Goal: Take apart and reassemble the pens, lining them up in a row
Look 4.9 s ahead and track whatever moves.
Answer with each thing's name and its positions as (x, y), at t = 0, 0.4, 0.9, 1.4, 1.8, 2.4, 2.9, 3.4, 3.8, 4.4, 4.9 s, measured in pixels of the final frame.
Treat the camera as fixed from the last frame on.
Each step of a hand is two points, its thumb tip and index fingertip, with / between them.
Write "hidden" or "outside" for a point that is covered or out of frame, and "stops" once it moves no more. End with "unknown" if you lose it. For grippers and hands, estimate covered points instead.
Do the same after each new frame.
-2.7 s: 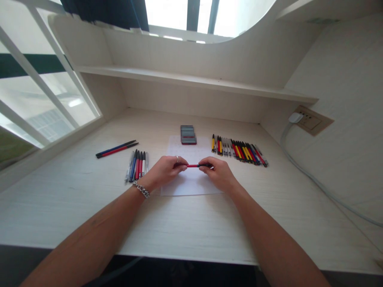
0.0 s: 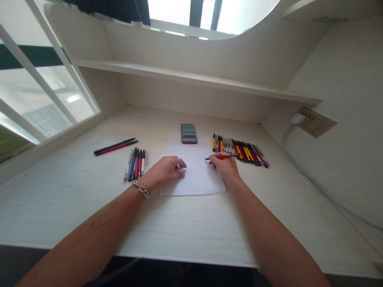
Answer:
red pen with black grip: (222, 157) (221, 157) (225, 156) (235, 159) (237, 160) (212, 161) (197, 161) (258, 143) (271, 154) (266, 156) (269, 158)
left hand: (185, 174)/(186, 168) (184, 174)/(186, 169) (184, 172)/(186, 167) (171, 151)/(171, 151) (178, 155)/(178, 154) (195, 172)/(198, 170) (184, 154)/(183, 149) (177, 152)/(176, 148) (181, 157)/(180, 155) (174, 151)/(174, 150) (120, 145)/(119, 145)
right hand: (212, 157)/(210, 158) (212, 158)/(210, 160) (220, 148)/(213, 153) (254, 141)/(231, 151) (259, 142)/(235, 155) (220, 147)/(209, 156) (204, 167)/(200, 165) (259, 151)/(260, 148) (274, 161)/(273, 160) (271, 161)/(269, 161) (211, 175)/(206, 177)

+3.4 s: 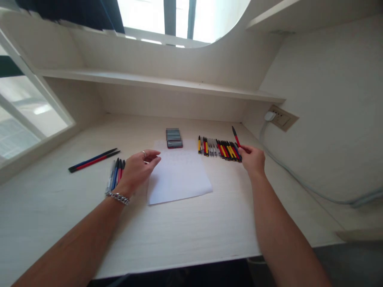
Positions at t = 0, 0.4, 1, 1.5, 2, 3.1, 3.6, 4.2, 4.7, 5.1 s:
red pen with black grip: (238, 141) (251, 150) (247, 152) stops
red pen barrel: (96, 162) (96, 162) (96, 162) (96, 162) (95, 162) (176, 170) stops
left hand: (161, 158)/(161, 154) (166, 163)/(165, 161) (158, 158)/(158, 157) (100, 158)/(99, 157) (96, 161)/(95, 163) (170, 168)/(171, 165) (164, 165)/(168, 164) (174, 173)/(176, 173) stops
right hand: (240, 148)/(241, 146) (254, 156)/(254, 156) (252, 156)/(251, 157) (196, 177)/(192, 179) (197, 177)/(193, 178) (201, 174)/(197, 174) (190, 166)/(186, 163) (186, 171)/(184, 168) (185, 167)/(186, 174) (184, 172)/(184, 166)

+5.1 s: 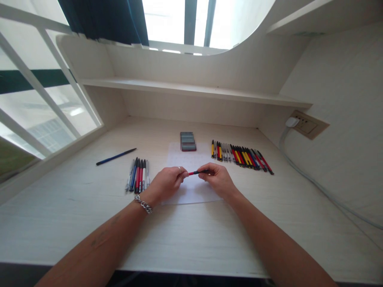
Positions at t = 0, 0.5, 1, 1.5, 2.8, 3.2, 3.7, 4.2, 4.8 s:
red pen barrel: (190, 174) (190, 173) (190, 173) (190, 174) (180, 171) (182, 171) (182, 172) (180, 170) (182, 172)
black pen grip tip: (200, 171) (198, 172) (197, 172) (197, 173) (211, 164) (192, 168) stops
left hand: (187, 174)/(187, 177) (187, 174)/(186, 178) (187, 174)/(187, 177) (188, 175)/(188, 177) (176, 176)/(186, 171) (177, 175)/(186, 172) (177, 175)/(186, 172) (175, 174)/(184, 170) (179, 177)/(188, 172)
right hand: (198, 175)/(198, 170) (199, 174)/(199, 172) (200, 172)/(199, 173) (200, 171)/(199, 175) (210, 166)/(210, 162) (195, 170)/(193, 168) (198, 171)/(193, 171) (198, 173)/(195, 174) (196, 172)/(191, 171)

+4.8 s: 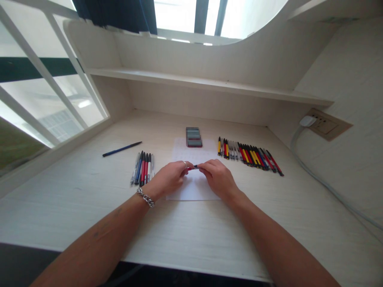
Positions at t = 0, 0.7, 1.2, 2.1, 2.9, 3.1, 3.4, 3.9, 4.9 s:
red pen barrel: (188, 168) (179, 161) (185, 166) (191, 171) (195, 170) (196, 171) (197, 178) (197, 180) (188, 161)
left hand: (185, 173)/(195, 169) (183, 163)/(186, 161) (188, 167)/(193, 164) (195, 174)/(196, 169) (194, 169)/(195, 165) (196, 174)/(197, 170) (192, 181)/(194, 178) (181, 163)/(181, 164) (190, 165)/(190, 163)
right hand: (202, 169)/(198, 167) (211, 171)/(207, 172) (210, 167)/(206, 167) (199, 176)/(195, 173) (202, 175)/(198, 167) (205, 175)/(200, 172) (207, 179)/(203, 177) (212, 177)/(209, 176) (205, 175)/(201, 174)

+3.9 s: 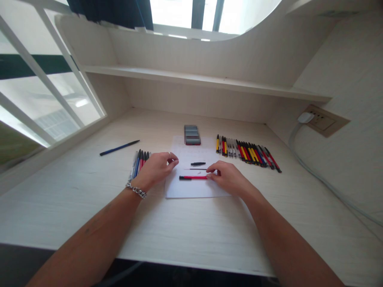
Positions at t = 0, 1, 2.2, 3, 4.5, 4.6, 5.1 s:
red pen barrel: (194, 178) (185, 158) (192, 167) (187, 158) (190, 167) (189, 166) (186, 161)
thin ink refill: (196, 169) (196, 169) hidden (197, 169) (202, 166) (202, 165) (199, 159)
left hand: (178, 161)/(178, 162) (187, 162)/(187, 161) (191, 171)/(196, 170) (188, 163)/(189, 160) (187, 168)/(192, 167) (187, 167)/(191, 166) (185, 164)/(188, 163)
right hand: (210, 174)/(207, 173) (203, 172)/(199, 172) (203, 167)/(201, 166) (208, 168)/(206, 170) (206, 163)/(203, 161) (208, 159)/(205, 159) (199, 167)/(197, 167)

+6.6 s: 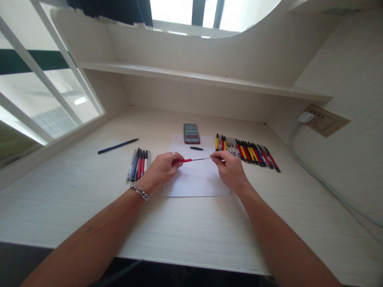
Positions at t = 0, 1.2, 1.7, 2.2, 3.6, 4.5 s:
red pen barrel: (184, 161) (180, 157) (181, 159) (184, 161) (189, 166) (190, 167)
black pen grip tip: (196, 148) (194, 148) (212, 156) (212, 159) (202, 168) (201, 167)
thin ink refill: (199, 159) (192, 154) (196, 156) (198, 160) hidden hidden
left hand: (182, 163)/(185, 162) (178, 159)/(181, 159) (179, 160)/(182, 161) (180, 163)/(184, 163) (187, 168)/(190, 167) (188, 169)/(191, 168)
right hand: (215, 158)/(211, 158) (199, 147)/(198, 147) (216, 157)/(213, 155) (216, 160)/(212, 157) (205, 161)/(201, 164) (204, 166)/(201, 167)

